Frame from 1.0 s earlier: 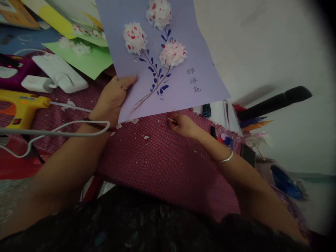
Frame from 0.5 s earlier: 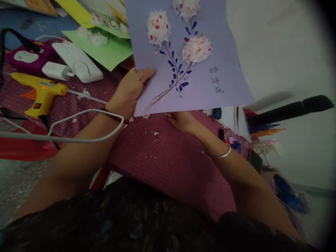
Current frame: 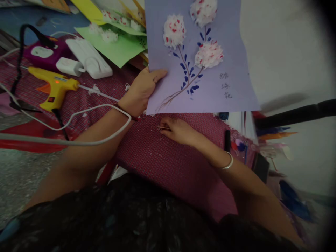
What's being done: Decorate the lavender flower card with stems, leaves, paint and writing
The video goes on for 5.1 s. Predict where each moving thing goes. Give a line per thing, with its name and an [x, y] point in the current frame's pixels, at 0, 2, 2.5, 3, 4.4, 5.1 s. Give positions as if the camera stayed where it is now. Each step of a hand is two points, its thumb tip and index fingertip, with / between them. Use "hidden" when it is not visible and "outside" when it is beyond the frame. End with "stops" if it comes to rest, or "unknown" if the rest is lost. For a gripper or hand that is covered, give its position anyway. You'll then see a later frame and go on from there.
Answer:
lavender flower card: [196, 52] hidden [208, 123] [202, 141] [218, 133] [221, 130]
thin wooden paintbrush: [166, 129] [281, 155] [278, 165] [269, 163] [276, 148] outside
right hand: [161, 132]/[161, 131] [300, 151]/[273, 148] [288, 165]/[267, 154] [277, 163]/[261, 152] [292, 154]/[274, 141] outside/[335, 184]

